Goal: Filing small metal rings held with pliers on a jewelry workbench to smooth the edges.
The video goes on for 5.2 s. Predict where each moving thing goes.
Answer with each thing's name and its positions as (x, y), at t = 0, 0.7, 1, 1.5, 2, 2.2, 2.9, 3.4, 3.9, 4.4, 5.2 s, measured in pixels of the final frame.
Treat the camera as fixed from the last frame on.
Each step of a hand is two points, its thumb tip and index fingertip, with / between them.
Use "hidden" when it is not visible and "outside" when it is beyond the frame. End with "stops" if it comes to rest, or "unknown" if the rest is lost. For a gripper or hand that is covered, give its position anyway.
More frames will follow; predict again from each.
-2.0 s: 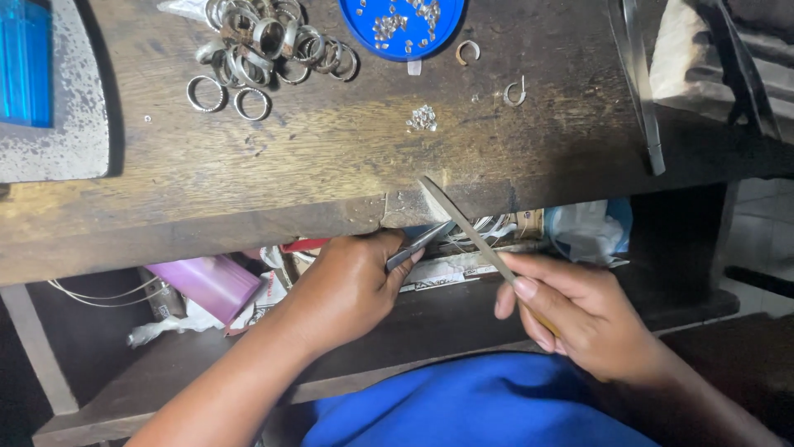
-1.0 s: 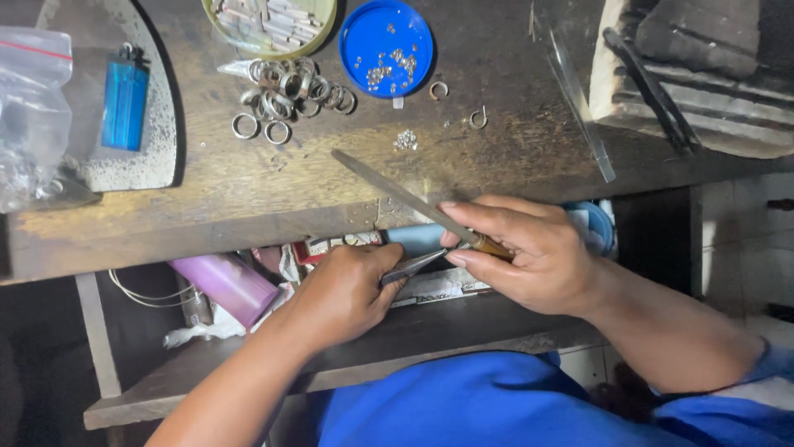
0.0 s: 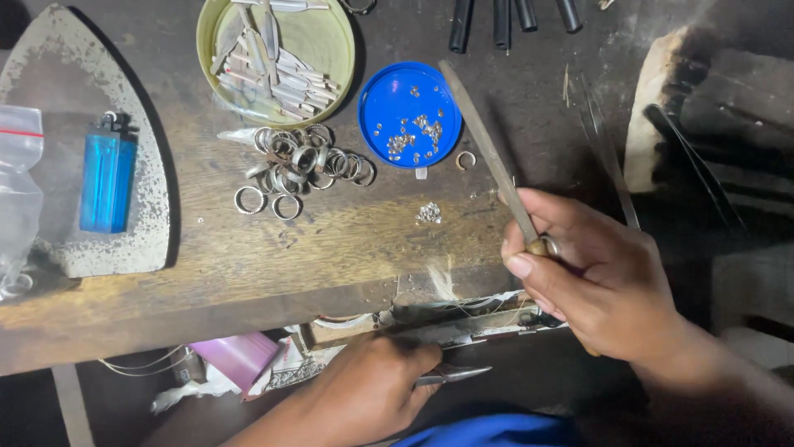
metal file with wooden handle: (509, 192) (428, 148) (434, 143) (512, 149) (491, 155) (496, 146) (466, 160) (441, 173) (425, 180) (509, 293) (472, 345)
needle-nose pliers: (440, 377) (442, 380) (442, 379) (441, 380) (440, 381) (438, 379) (434, 376) (434, 377) (412, 384) (409, 333) (392, 328)
left hand: (434, 386)/(428, 373) (434, 389)/(427, 373) (436, 387)/(429, 368) (435, 388)/(428, 372) (434, 387)/(428, 367) (434, 387)/(430, 369) (433, 383)/(425, 369) (432, 380)/(420, 370) (448, 388)/(421, 397) (469, 323)/(472, 323) (452, 315)/(444, 338)
right hand: (517, 265)/(520, 191) (450, 207)/(435, 154) (450, 208)/(444, 148) (519, 212)/(527, 160) (505, 208)/(511, 157) (505, 205)/(512, 154) (489, 213)/(495, 168) (473, 220)/(472, 184) (482, 228)/(463, 183) (499, 305)/(552, 276) (499, 341)/(537, 340)

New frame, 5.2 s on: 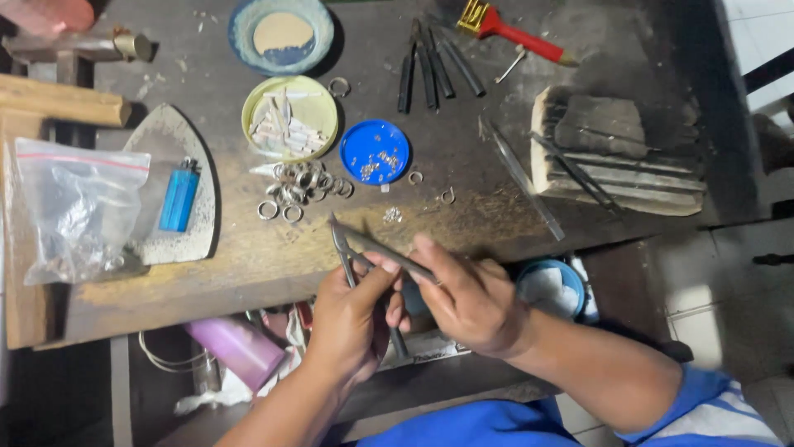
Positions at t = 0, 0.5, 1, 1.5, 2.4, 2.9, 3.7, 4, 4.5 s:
metal file with wooden handle: (399, 260) (437, 218) (426, 224) (433, 223) (453, 219) (454, 219) (453, 210) stops
needle-nose pliers: (357, 273) (361, 264) (361, 268) (366, 267) (405, 288) (403, 289) (401, 297) (406, 301) (407, 300)
left hand: (398, 262)/(395, 281) (398, 261)/(399, 273) (406, 267)/(410, 279) (411, 266)/(414, 278) (407, 302)/(398, 289) (401, 308)/(383, 302) (419, 305)/(392, 327) (427, 314)/(395, 337) (424, 310)/(420, 310)
right hand: (426, 269)/(429, 239) (427, 271)/(436, 199) (418, 270)/(431, 209) (423, 272)/(430, 199) (436, 250)/(425, 189) (435, 251)/(431, 188) (440, 266)/(443, 190) (443, 276)/(454, 199) (442, 276)/(445, 201)

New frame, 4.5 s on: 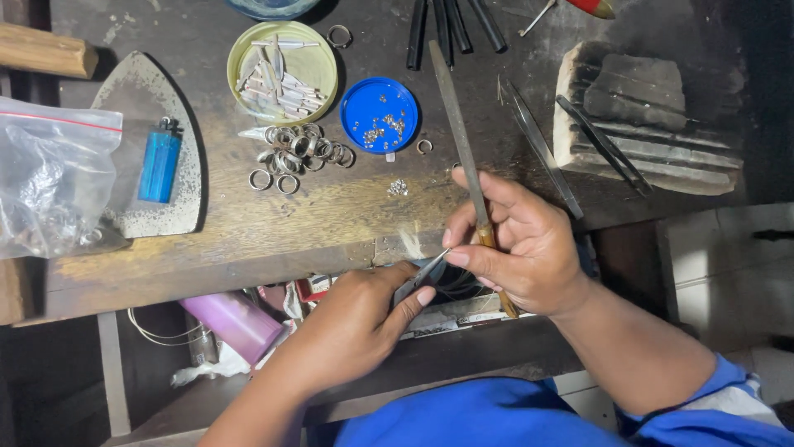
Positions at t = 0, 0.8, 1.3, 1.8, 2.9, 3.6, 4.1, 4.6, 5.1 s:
metal file with wooden handle: (474, 184) (473, 183) (473, 188) (467, 172) (477, 284) (467, 301) (473, 297) (482, 293) (474, 293)
needle-nose pliers: (413, 282) (414, 280) (414, 282) (395, 298) (397, 292) (403, 291) stops
left hand: (432, 293)/(426, 291) (424, 291)/(401, 301) (426, 292)/(400, 302) (415, 303)/(388, 323) (408, 292)/(398, 306) (410, 295)/(395, 314) (409, 296)/(394, 312) (409, 296)/(390, 317) (409, 294)/(397, 311)
right hand: (453, 257)/(459, 174) (455, 265)/(465, 175) (455, 263)/(466, 182) (463, 221)/(460, 155) (495, 305)/(476, 271) (490, 322)/(468, 289) (498, 318)/(474, 286) (507, 314)/(485, 281) (500, 313)/(475, 282)

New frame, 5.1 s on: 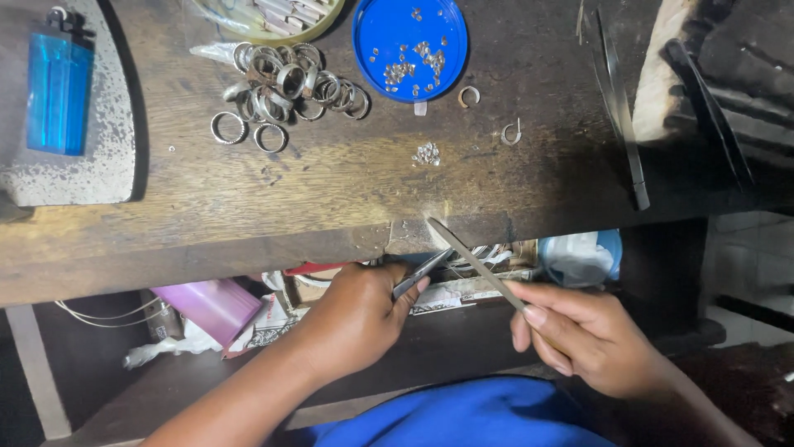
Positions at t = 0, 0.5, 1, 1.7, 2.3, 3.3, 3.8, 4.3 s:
metal file with wooden handle: (505, 292) (499, 287) (495, 288) (460, 241) (459, 253) (455, 249) (456, 254) (463, 245)
needle-nose pliers: (414, 277) (413, 277) (412, 278) (414, 299) (415, 306) stops
left hand: (422, 286)/(405, 302) (422, 284)/(403, 304) (423, 285)/(405, 302) (428, 311)/(403, 322) (430, 325)/(407, 322) (425, 324)/(402, 325) (430, 330)/(408, 321) (430, 330)/(420, 313)
right hand: (535, 319)/(508, 280) (528, 315)/(501, 275) (523, 316)/(500, 275) (472, 295)/(475, 236) (470, 289)/(477, 247) (464, 302)/(478, 245) (468, 303)/(477, 250) (474, 304)/(483, 241)

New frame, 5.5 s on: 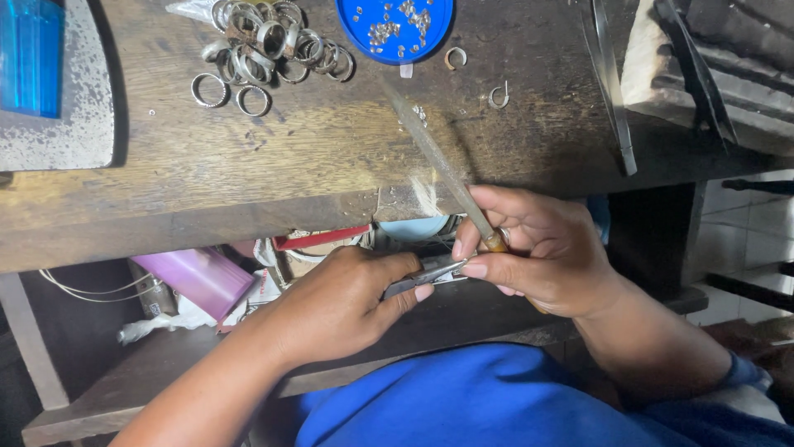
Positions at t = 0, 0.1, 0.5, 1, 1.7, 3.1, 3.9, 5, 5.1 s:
metal file with wooden handle: (469, 205) (469, 205) (469, 182) (505, 286) (476, 259) (507, 268) (465, 223) (496, 263) (499, 278)
needle-nose pliers: (416, 281) (415, 281) (409, 256) (402, 246) (405, 247) (405, 245) (411, 280) (407, 248) (410, 249)
left hand: (427, 294)/(415, 285) (428, 294)/(415, 285) (417, 270)/(393, 282) (419, 255)/(404, 274) (420, 252)/(397, 278) (415, 254)/(399, 273) (424, 293)/(405, 294) (421, 254)/(406, 279) (426, 255)/(411, 277)
right hand: (470, 271)/(474, 189) (469, 270)/(471, 188) (472, 236)/(476, 170) (526, 307)/(504, 266) (486, 271)/(468, 231) (525, 283)/(507, 243) (465, 262)/(474, 211) (515, 283)/(496, 237) (514, 298)/(496, 252)

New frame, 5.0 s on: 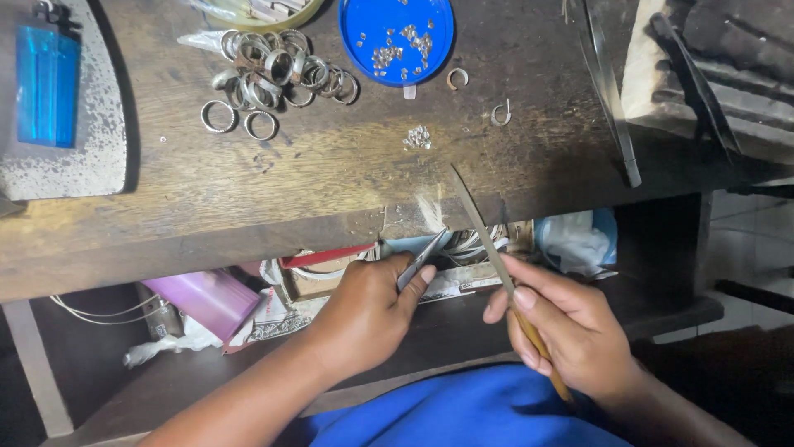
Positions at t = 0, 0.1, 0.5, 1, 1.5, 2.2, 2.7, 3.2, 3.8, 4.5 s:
metal file with wooden handle: (505, 279) (508, 295) (485, 286) (489, 289) (494, 295) (480, 272) (481, 233) (483, 235) (483, 233) (508, 237)
needle-nose pliers: (414, 266) (417, 267) (423, 269) (425, 267) (424, 267) (423, 266) (426, 298) (425, 305) (427, 301) (404, 263)
left hand: (429, 271)/(414, 297) (434, 273)/(419, 294) (442, 274)/(437, 289) (442, 273)/(441, 287) (442, 273)/(446, 279) (442, 275)/(436, 292) (441, 311)/(425, 320) (443, 320)/(430, 314) (440, 317)/(424, 314) (420, 270)/(385, 299)
right hand: (524, 299)/(504, 254) (524, 315)/(504, 269) (502, 308)/(480, 264) (505, 310)/(483, 268) (510, 319)/(489, 277) (493, 290)/(472, 251) (481, 278)/(478, 240) (480, 283)/(487, 234) (481, 286)/(493, 227) (522, 273)/(513, 223)

